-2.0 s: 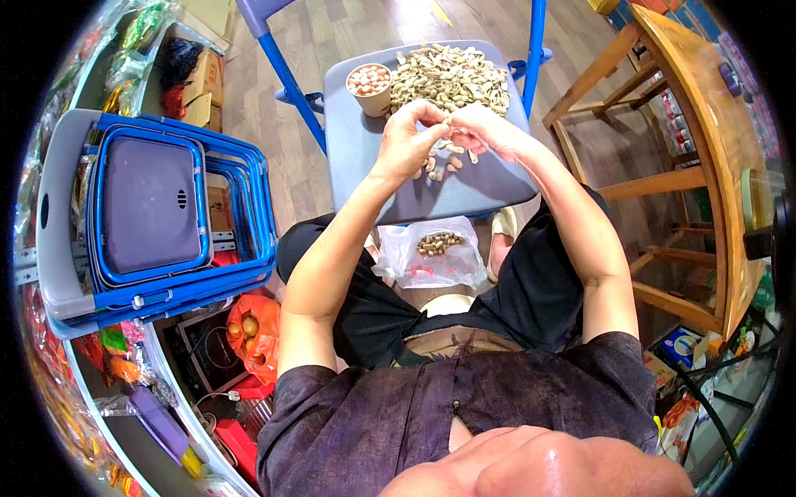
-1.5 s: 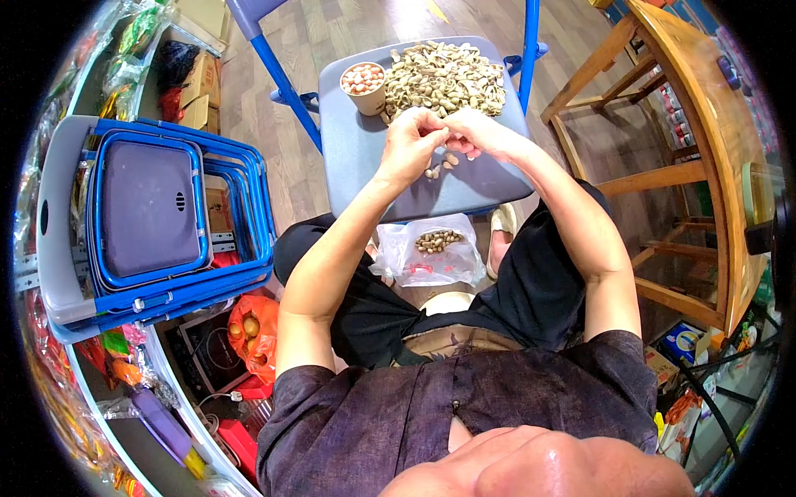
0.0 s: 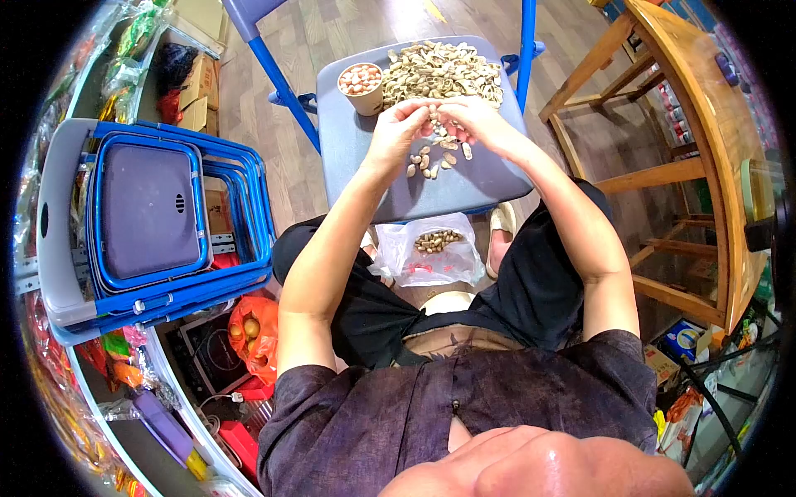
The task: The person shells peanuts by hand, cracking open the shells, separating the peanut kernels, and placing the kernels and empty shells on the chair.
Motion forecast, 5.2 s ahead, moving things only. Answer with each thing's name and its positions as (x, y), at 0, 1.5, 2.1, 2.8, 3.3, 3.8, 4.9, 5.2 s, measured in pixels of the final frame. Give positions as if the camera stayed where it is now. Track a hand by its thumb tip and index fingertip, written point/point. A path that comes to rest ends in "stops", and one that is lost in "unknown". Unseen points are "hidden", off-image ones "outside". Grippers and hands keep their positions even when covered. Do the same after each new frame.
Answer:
peanut in shell: (434, 108) (437, 123) (437, 128) (437, 131) (440, 120) (439, 116) (441, 119) (452, 123)
left hand: (429, 109)/(438, 103) (439, 132)/(433, 125) (439, 136)/(432, 126) (432, 120)/(442, 121) (432, 113)/(437, 115) (431, 115)/(438, 115) (436, 122)/(444, 115) (437, 133)/(452, 124)
right hand: (446, 109)/(444, 125) (440, 125)/(452, 141) (440, 131)/(450, 146) (443, 128)/(451, 147) (460, 126)/(460, 130) (445, 123)/(445, 117) (441, 124)/(444, 117) (448, 132)/(445, 120)

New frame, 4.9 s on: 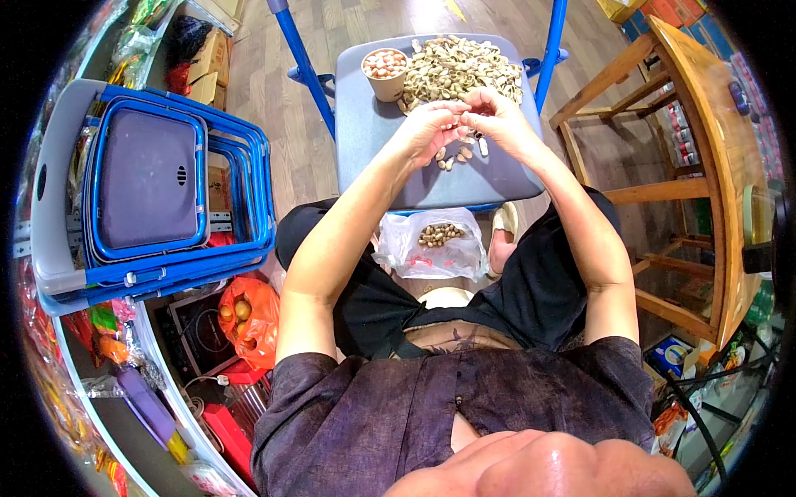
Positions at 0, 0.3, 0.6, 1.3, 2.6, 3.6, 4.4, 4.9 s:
peanut in shell: (464, 112) (474, 117) (487, 120) hidden hidden hidden hidden hidden
peanut in shell: hidden hidden hidden (445, 149) (447, 141) (467, 125) (459, 117) (464, 129)
left hand: (459, 114)/(467, 108) (458, 126)/(473, 118) (431, 107)/(446, 95) (383, 134)/(391, 119) (443, 149)/(441, 143) (469, 130)/(468, 128) (450, 111)/(459, 112) (460, 120)/(464, 123)
right hand: (463, 116)/(467, 111) (470, 125)/(467, 114) (491, 127)/(486, 111) (444, 157)/(459, 156) (464, 132)/(462, 151) (473, 118)/(476, 144) (473, 112)/(461, 128) (466, 114)/(457, 130)

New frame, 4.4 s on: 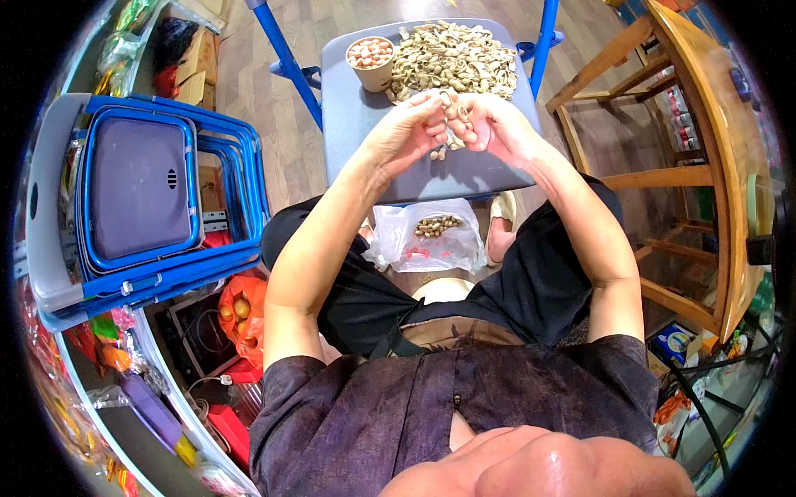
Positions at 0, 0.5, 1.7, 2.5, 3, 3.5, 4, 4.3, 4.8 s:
peanut in shell: hidden hidden (443, 130) (445, 118) (459, 100) (464, 90) (464, 107) (461, 115) (449, 104)
left hand: (439, 99)/(448, 100) (450, 109)/(454, 112) (385, 90)/(391, 78) (379, 47)/(377, 43) (365, 39)/(378, 37) (464, 103)/(473, 79) (454, 108)/(454, 108) (455, 117)/(456, 116) (449, 104)/(448, 96)
right hand: (464, 99)/(451, 117) (456, 102)/(447, 119) (447, 135)/(462, 133) (450, 124)/(461, 123) (469, 113)/(476, 113) (477, 86)/(477, 95) (478, 114)/(487, 131) (472, 119)/(472, 132) (453, 115)/(443, 113)

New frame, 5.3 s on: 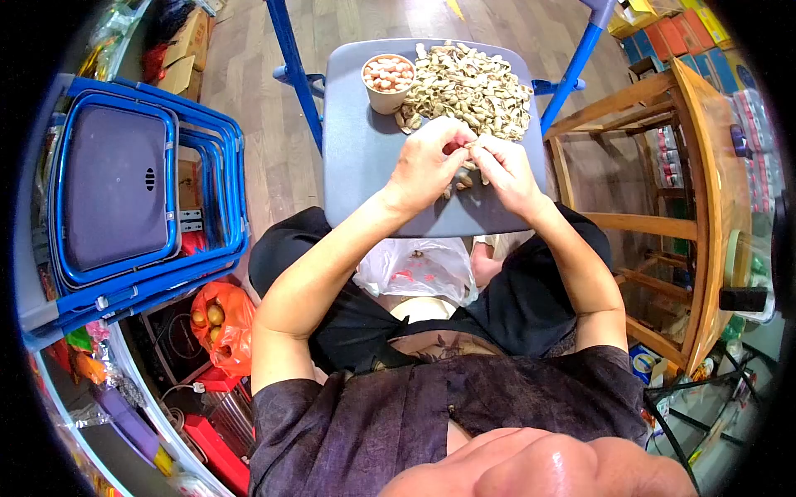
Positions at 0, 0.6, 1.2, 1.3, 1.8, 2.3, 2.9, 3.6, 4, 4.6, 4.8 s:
peanut in shell: (470, 145) (470, 151) (468, 146) (466, 147) (463, 157) (463, 167) (451, 156) (454, 152) (449, 147) (493, 147) hidden
left hand: (469, 151)/(467, 141) (472, 159)/(472, 149) (464, 155)/(462, 142) (463, 156)/(462, 145) (457, 160)/(452, 153) (457, 169)/(451, 165) (449, 145)/(455, 143) (454, 144)/(460, 139) (441, 142)/(454, 141) (402, 128)/(411, 107) (396, 130)/(407, 112)
right hand: (474, 154)/(468, 157) (476, 155)/(479, 167) (476, 134)/(472, 163) (471, 135)/(468, 164) (470, 150)/(470, 172) (463, 164)/(467, 182) (458, 161)/(446, 171) (463, 154)/(449, 162) (455, 160)/(461, 153) (496, 146)/(503, 140) (459, 167)/(456, 157)

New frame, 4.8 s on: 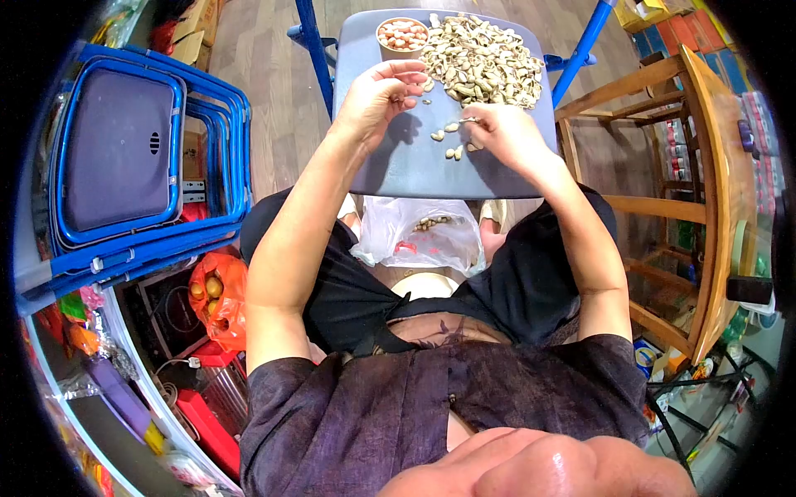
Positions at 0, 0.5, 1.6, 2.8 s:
peanut in shell: (470, 119) (452, 93) (483, 110) (518, 97)
left hand: (410, 83)/(420, 68) (430, 107)/(439, 102) (479, 106)/(482, 123) (428, 70)/(427, 89)
right hand: (471, 125)/(468, 116) (460, 101)/(453, 101) (489, 116)/(487, 120) (517, 109)/(514, 82)

